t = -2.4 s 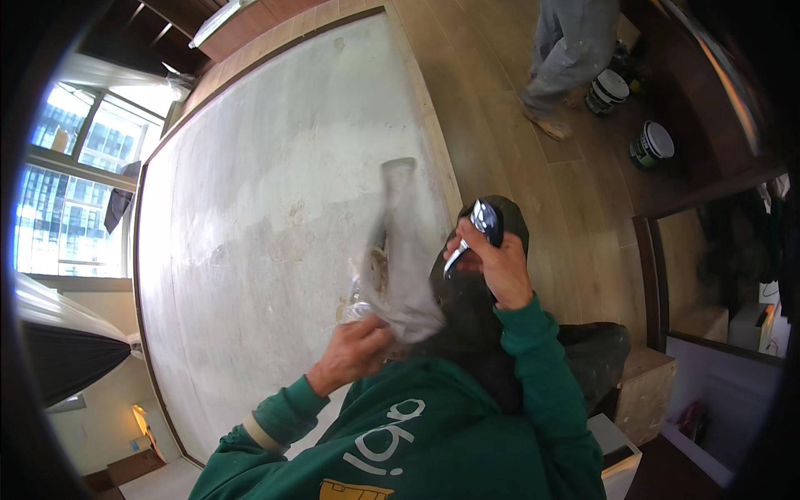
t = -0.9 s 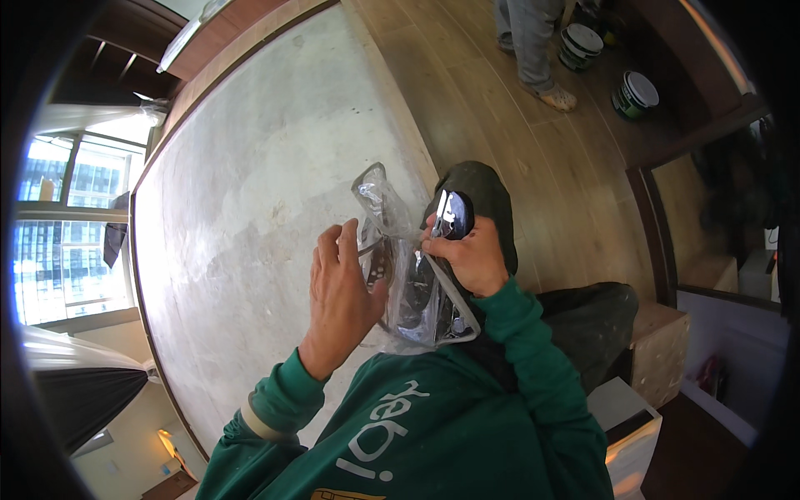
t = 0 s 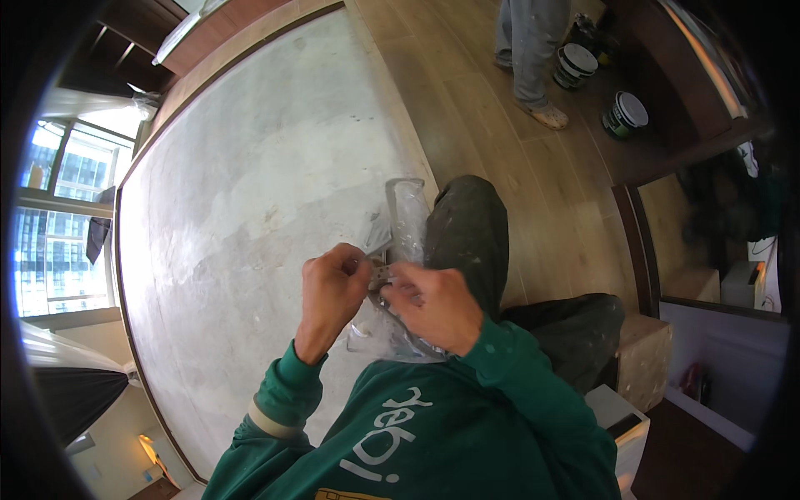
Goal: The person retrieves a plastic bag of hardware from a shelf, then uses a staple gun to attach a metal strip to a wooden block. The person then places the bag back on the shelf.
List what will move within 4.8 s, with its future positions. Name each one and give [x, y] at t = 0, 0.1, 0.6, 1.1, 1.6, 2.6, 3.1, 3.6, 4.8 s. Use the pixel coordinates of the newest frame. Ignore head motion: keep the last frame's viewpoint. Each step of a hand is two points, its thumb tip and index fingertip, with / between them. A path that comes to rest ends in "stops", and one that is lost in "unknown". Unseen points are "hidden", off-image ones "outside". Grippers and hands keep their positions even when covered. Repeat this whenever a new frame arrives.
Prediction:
clear plastic zip bag of hardware: [398, 275] [406, 279] [399, 287] [397, 288] [410, 238] [422, 226] [427, 228] stops
left hand: [363, 262]/[360, 257] [364, 267]/[361, 262] [395, 268]/[395, 247] [379, 273]/[384, 268] [359, 271]/[368, 264] [409, 234]/[416, 208] [412, 222]/[421, 202] [423, 227]/[431, 208] [407, 246]/[413, 239]
right hand: [391, 290]/[399, 273] [414, 261]/[423, 232] [403, 248]/[410, 236] [385, 239]/[399, 231] [421, 178]/[430, 177] [431, 243]/[436, 203] [432, 225]/[439, 205] [440, 231]/[437, 208] [428, 229]/[434, 212]

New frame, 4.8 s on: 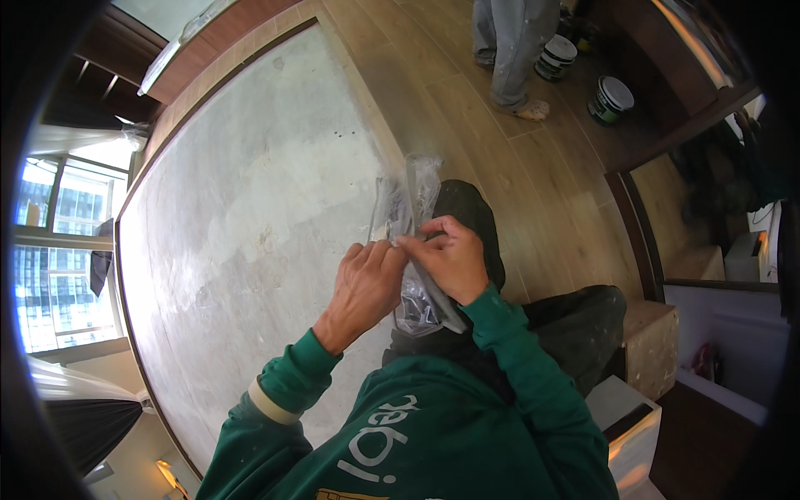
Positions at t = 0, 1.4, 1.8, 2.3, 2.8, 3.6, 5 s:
clear plastic zip bag of hardware: [415, 247] [683, 257] [741, 353] [720, 371] [712, 317] [725, 385] [725, 385]
left hand: [395, 267]/[399, 261] [657, 249]/[668, 226] [742, 379]/[742, 366] [750, 362]/[746, 358] [722, 317]/[722, 314] [702, 378]/[701, 373] [626, 115]/[619, 118]
right hand: [413, 248]/[418, 230] [689, 270]/[688, 271] [763, 376]/[762, 371] unknown

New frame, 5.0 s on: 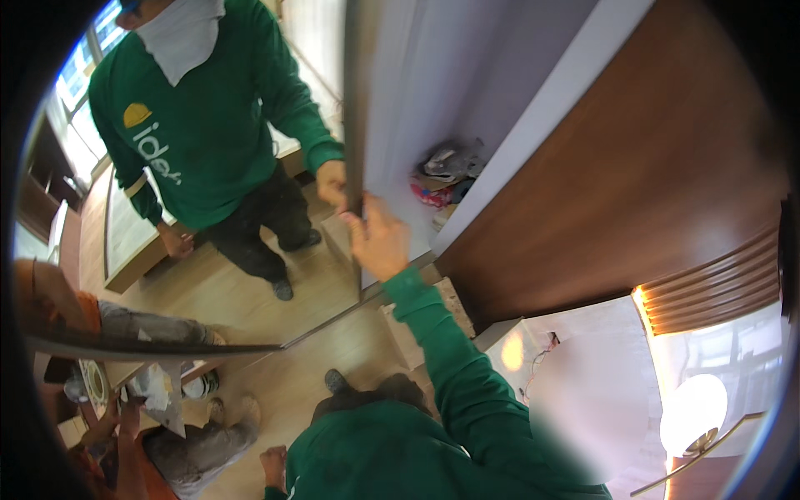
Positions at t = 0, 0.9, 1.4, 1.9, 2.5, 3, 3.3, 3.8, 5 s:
mirrored sliding wardrobe door: [212, 187] [262, 159] [356, 130] [434, 109] [464, 114] [405, 186] [405, 186] hidden hidden
left hand: [279, 449]/[281, 448] [340, 498]/[346, 496] [287, 457]/[291, 456] [311, 460]/[314, 464] [298, 451]/[304, 451] [358, 479]/[364, 477] [423, 478]/[428, 473] outside outside
right hand: [343, 216]/[359, 194] [429, 175]/[439, 161] [487, 154]/[491, 150] [499, 149]/[517, 145] [528, 138]/[524, 131] [417, 297]/[414, 298] [327, 314]/[325, 313] [266, 423]/[261, 418] outside

